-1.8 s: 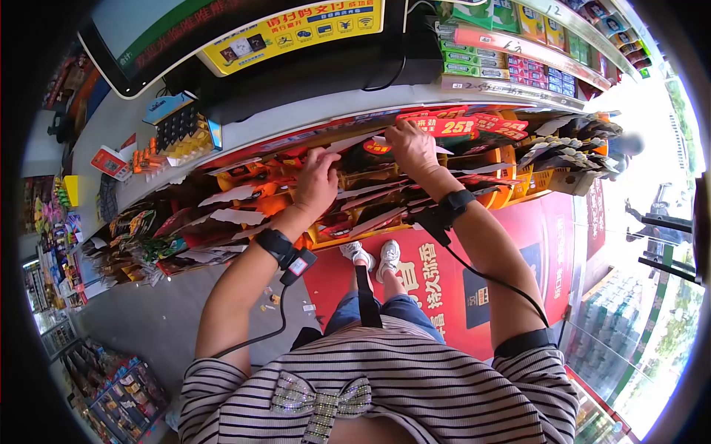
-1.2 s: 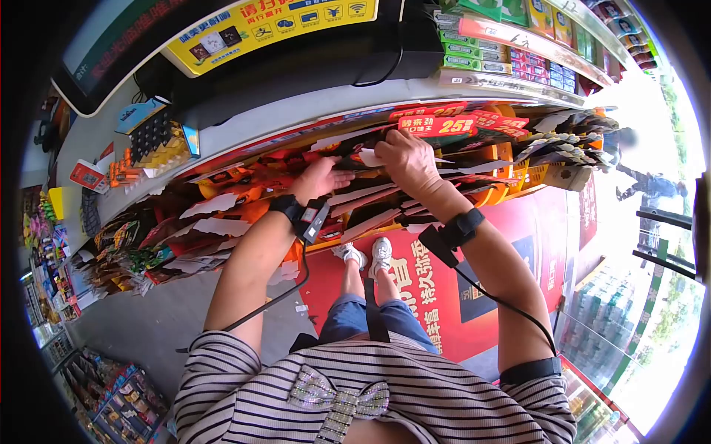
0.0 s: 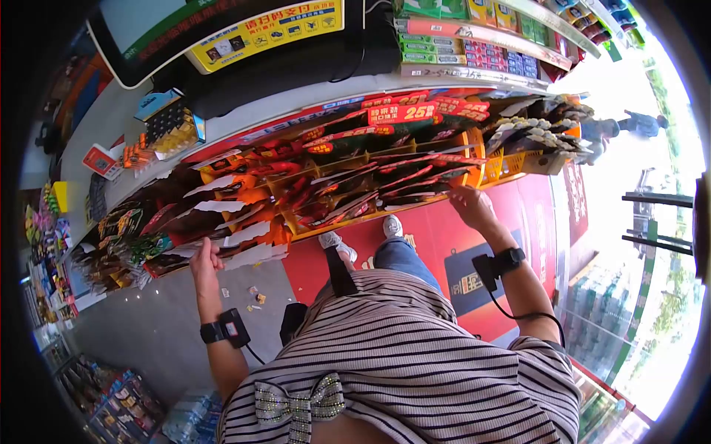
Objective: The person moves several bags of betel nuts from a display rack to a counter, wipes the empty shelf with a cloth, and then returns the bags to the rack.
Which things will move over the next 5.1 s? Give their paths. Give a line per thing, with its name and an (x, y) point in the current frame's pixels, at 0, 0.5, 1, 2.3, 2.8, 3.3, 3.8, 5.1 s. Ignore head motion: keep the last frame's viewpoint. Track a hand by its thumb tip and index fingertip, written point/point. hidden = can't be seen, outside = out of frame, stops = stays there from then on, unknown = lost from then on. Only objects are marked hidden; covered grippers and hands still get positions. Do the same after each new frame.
green betel nut bags with red tops: (400, 122) (400, 122) (412, 125) (292, 253) (292, 315) (283, 323) (316, 311) (409, 266)
green betel nut bags with red tops: (409, 163) (409, 163) (409, 163) (409, 163) (409, 163) (409, 159) (449, 151) (418, 255)
left hand: (205, 238)/(215, 250) (367, 154)/(358, 145) (408, 123)/(405, 107) (273, 310)/(265, 307) (276, 355)/(273, 364) (276, 359)/(273, 366) (305, 341)/(300, 344) (399, 293)/(400, 294)
right hand: (453, 198)/(451, 195) (498, 211)/(497, 207) (519, 234)/(519, 232) (428, 159)/(424, 145) (402, 165)/(400, 155) (407, 150)/(409, 148) (448, 135)/(452, 125) (454, 174)/(445, 172)

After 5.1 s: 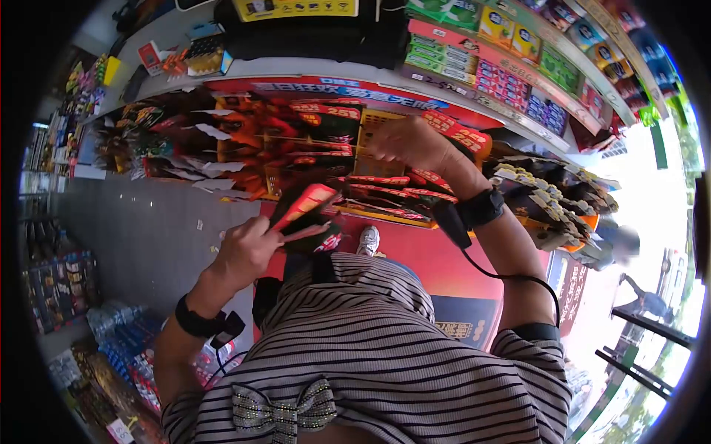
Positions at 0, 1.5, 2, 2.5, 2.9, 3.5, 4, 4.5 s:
green betel nut bags with red tops: (306, 231) (211, 223) (225, 254) (200, 263) (195, 272) (172, 319) (152, 325) (107, 293)
green betel nut bags with red tops: (302, 211) (240, 251) (257, 279) (233, 284) (226, 291) (199, 329) (175, 330) (123, 295)
green betel nut bags with red tops: (378, 198) (378, 198) (378, 198) (374, 203) (375, 202) (277, 178) (132, 175) (99, 155)
left hand: (276, 244)/(274, 243) (211, 268)/(204, 265) (231, 302)/(223, 303) (210, 307)/(203, 308) (204, 310)/(197, 312) (186, 346)/(182, 348) (168, 347)/(165, 348) (121, 312)/(119, 313)
right hand: (380, 154)/(373, 150) (375, 209)/(375, 178) (382, 193)/(382, 191) (381, 196)/(383, 192) (389, 182)/(393, 170) (259, 153)/(267, 124) (103, 168)/(105, 143) (81, 146)/(85, 130)

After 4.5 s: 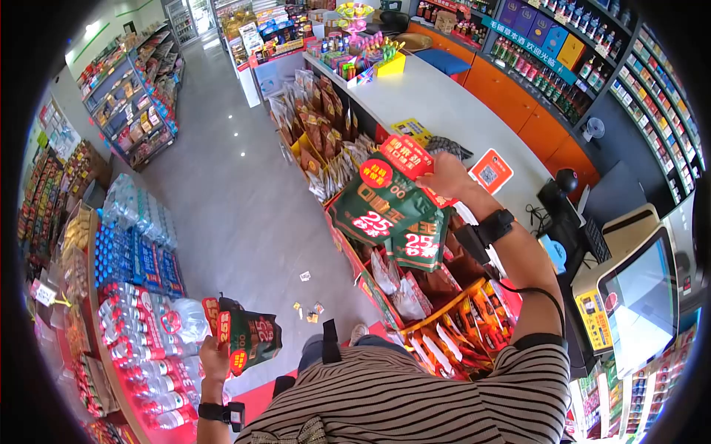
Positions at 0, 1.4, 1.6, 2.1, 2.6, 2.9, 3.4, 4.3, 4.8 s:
green betel nut bags with red tops: (228, 313) (386, 27) (417, 64) (418, 49) (404, 82) stops
green betel nut bags with red tops: (250, 337) (382, 34) (413, 60) (413, 52) (402, 80) (402, 84) (402, 84) hidden hidden
green betel nut bags with red tops: (398, 205) (423, 114) (421, 107) (428, 115) stops
dark gray checked cloth: (447, 149) (447, 149) (447, 149) (445, 154) (448, 157) (435, 177) (403, 407) outside outside
left hand: (226, 345)/(221, 343) (357, 17)/(357, 13) (391, 53)/(390, 53) (393, 33)/(395, 31) (388, 100)/(394, 96) (395, 106)/(405, 97) (401, 318)/(411, 319) (489, 441)/(488, 439) outside/(508, 443)
right hand: (419, 184)/(433, 174) (420, 126)/(420, 134) (404, 126)/(410, 133) (438, 160)/(455, 164) (452, 154)/(464, 160) (449, 181)/(456, 181) (407, 433)/(417, 425) outside outside

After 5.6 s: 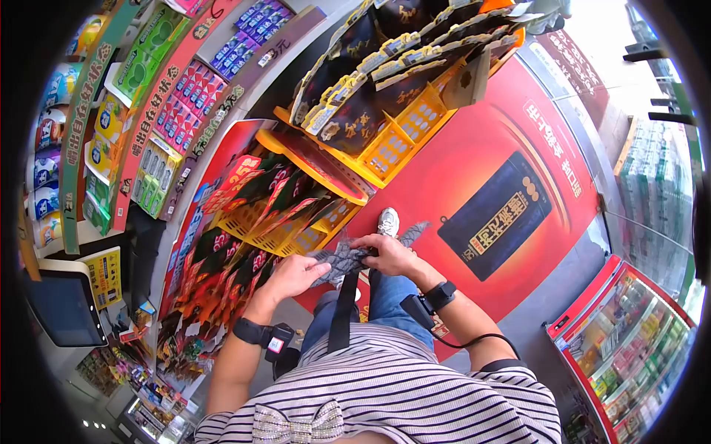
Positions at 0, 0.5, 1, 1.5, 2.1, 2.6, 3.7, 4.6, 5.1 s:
dark gray checked cloth: (347, 259) (311, 257) (268, 335) (276, 308) (246, 260) (262, 197) (257, 203) (252, 217) (247, 210)
left hand: (327, 268)/(318, 273) (306, 288)/(301, 290) (261, 332)/(260, 324) (156, 304)/(159, 305) (153, 292)/(152, 302) stops
right hand: (366, 262)/(354, 245) (340, 261)/(341, 245) (273, 318)/(264, 320) (282, 292)/(266, 293) (248, 252)/(243, 244) (242, 199)/(246, 185) (250, 205)/(253, 195) (241, 228)/(246, 217) (245, 213)/(250, 207)

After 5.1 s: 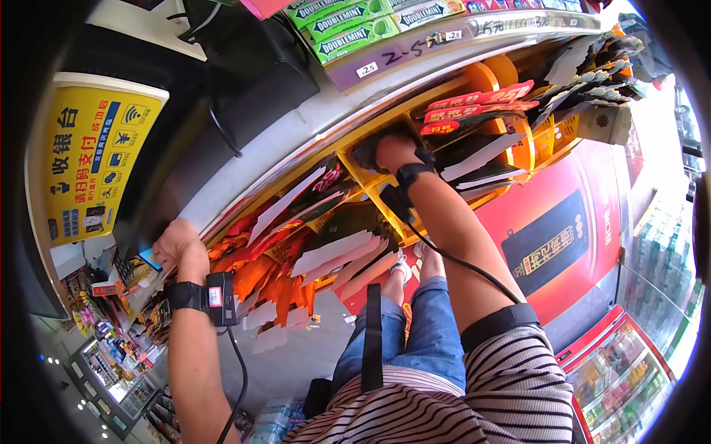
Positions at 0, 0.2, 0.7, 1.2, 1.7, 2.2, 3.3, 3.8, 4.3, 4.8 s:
dark gray checked cloth: (383, 150) (390, 146) (378, 163) (396, 153) (389, 153) (382, 147) (512, 278) (459, 262) (387, 143) (361, 157)
right hand: (381, 152)/(383, 147) (375, 147)/(380, 142) (365, 157)/(371, 152) (371, 157)/(378, 144) (369, 165)/(356, 158) (358, 167)/(355, 164) (524, 283)/(512, 270) (486, 281)/(477, 273) (382, 129)/(394, 121) (364, 168)/(364, 160)

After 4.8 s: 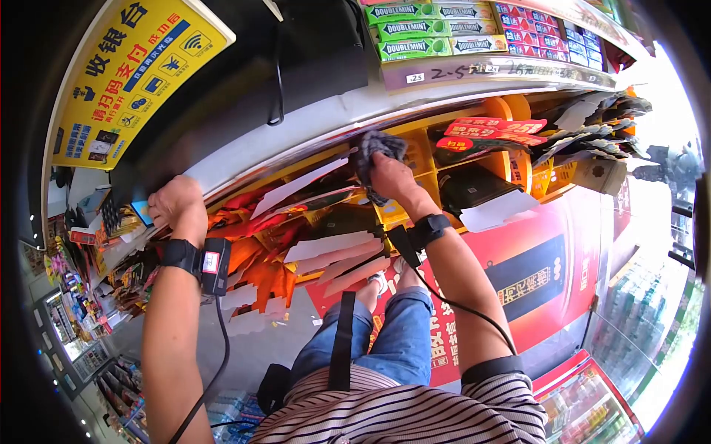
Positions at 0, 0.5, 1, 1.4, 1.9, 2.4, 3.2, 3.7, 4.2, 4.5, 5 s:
dark gray checked cloth: (375, 159) (367, 154) (403, 149) (402, 148) (395, 159) (309, 182) (293, 180) (354, 159) (387, 156) (433, 250) (431, 281)
left hand: (172, 187)/(157, 203) (169, 190)/(154, 203) (172, 188)/(154, 203) (172, 186)/(155, 203) (300, 225)/(257, 178) (304, 245)/(308, 231) (305, 243)/(307, 238) (299, 239)/(304, 239) (292, 226)/(300, 220) (264, 224)/(259, 208) (151, 211)/(154, 205)
right hand: (376, 170)/(377, 162) (369, 171)/(366, 164) (400, 151)/(411, 149) (395, 148)/(403, 145) (400, 165)/(406, 162) (324, 185)/(321, 181) (307, 187)/(306, 181) (358, 153)/(354, 152) (390, 176)/(395, 167) (444, 275)/(445, 252) (432, 291)/(440, 259)

